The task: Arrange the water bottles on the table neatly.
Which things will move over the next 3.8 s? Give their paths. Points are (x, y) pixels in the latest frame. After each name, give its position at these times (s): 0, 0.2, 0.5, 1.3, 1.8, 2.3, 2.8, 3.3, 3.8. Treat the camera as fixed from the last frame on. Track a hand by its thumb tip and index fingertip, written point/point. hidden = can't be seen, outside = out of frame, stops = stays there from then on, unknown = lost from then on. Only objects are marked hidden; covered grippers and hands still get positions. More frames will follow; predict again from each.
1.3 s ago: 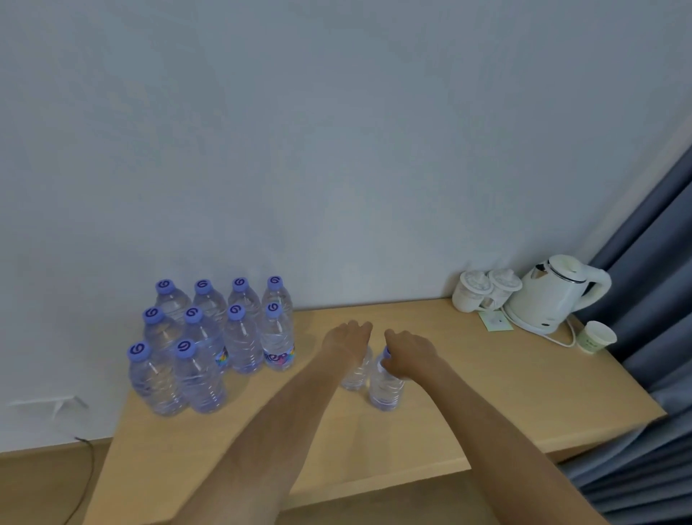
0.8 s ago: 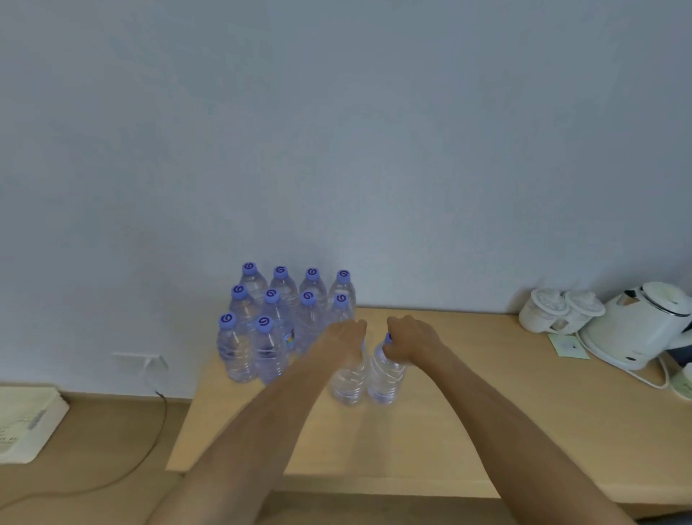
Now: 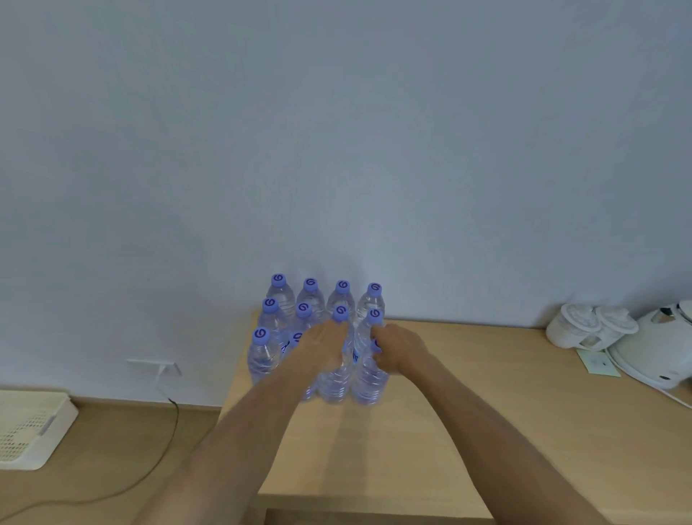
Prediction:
left hand: (338, 349)/(339, 336) (340, 349)/(341, 336) (344, 347)/(339, 340) (306, 305)/(310, 295) (286, 291)/(286, 286) (277, 290)/(276, 279) (273, 282)/(278, 264) (278, 284)/(277, 282) (280, 284)/(276, 273)
right hand: (379, 349)/(379, 343) (378, 351)/(376, 344) (364, 345)/(373, 339) (368, 317)/(370, 309) (375, 289)/(378, 277) (369, 292)/(373, 287) (365, 287)/(375, 271) (375, 289)/(384, 279) (367, 293)/(377, 282)

